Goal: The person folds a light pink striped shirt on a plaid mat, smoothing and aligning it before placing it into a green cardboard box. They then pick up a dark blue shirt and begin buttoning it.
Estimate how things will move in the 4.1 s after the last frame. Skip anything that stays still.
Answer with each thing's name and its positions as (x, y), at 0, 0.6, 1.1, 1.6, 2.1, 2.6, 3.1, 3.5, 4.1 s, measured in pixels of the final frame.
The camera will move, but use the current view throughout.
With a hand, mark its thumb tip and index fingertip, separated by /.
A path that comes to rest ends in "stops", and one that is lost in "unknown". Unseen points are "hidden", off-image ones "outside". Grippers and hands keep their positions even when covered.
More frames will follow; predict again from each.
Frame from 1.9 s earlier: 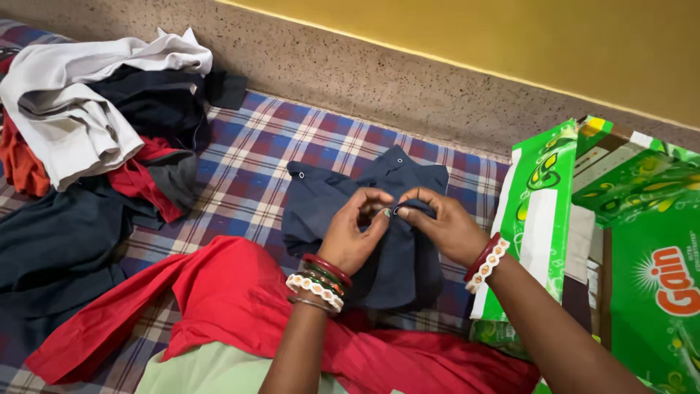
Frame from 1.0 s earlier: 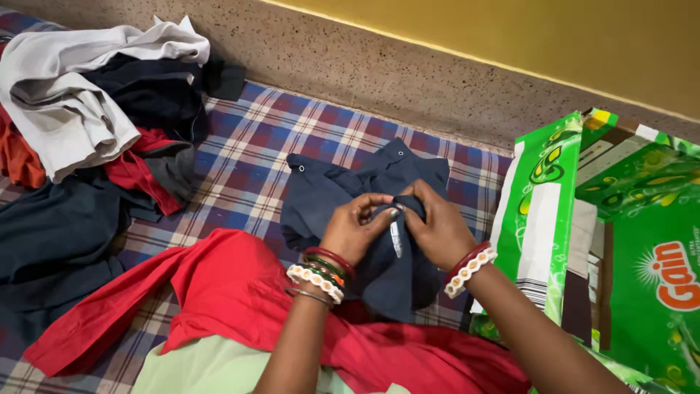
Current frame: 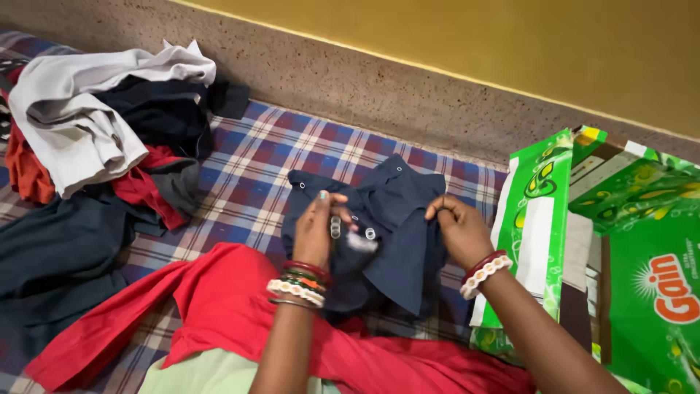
dark blue shirt: (370, 235) (376, 238) (389, 247) (386, 248) (398, 247) (443, 212) (492, 87) outside (498, 80)
left hand: (327, 197)/(345, 202) (360, 232)/(359, 205) (354, 209)/(358, 206) (352, 199)/(348, 188) (397, 156)/(406, 149) (393, 80)/(396, 64) outside outside outside
right hand: (440, 211)/(428, 218) (388, 221)/(385, 198) (389, 221)/(388, 220) (404, 220)/(399, 215) (422, 196)/(425, 184) (562, 112)/(556, 92) outside outside outside

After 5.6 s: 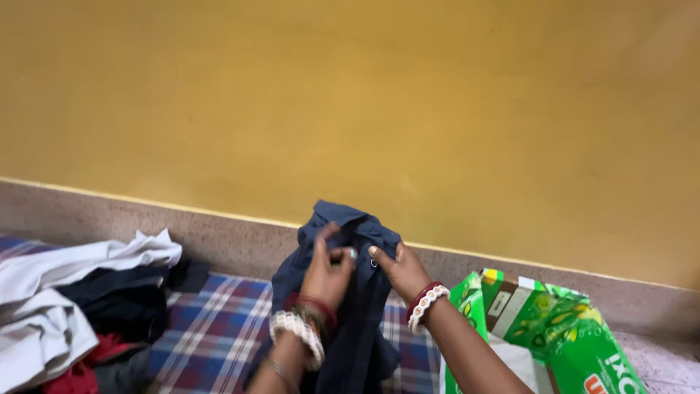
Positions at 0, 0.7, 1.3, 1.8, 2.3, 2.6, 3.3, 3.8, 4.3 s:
dark blue shirt: (345, 295) (315, 341) (318, 346) (319, 351) stops
small metal snap ring: hidden hidden hidden (359, 353) (361, 346) (362, 341) (364, 332) stops
left hand: (354, 251)/(336, 223) (348, 318)/(347, 316) (364, 334)/(365, 329) (356, 326)/(359, 325) (359, 336)/(353, 324) (345, 328)/(339, 320) (360, 332)/(359, 322) (358, 332)/(358, 327) (352, 330)/(351, 326)
right hand: (372, 248)/(372, 239) (368, 309)/(360, 305) (377, 306)/(377, 309) (362, 324)/(365, 320) (369, 331)/(369, 312) (360, 338)/(359, 338) (371, 331)/(370, 321) (368, 334)/(377, 345) (365, 334)/(371, 337)

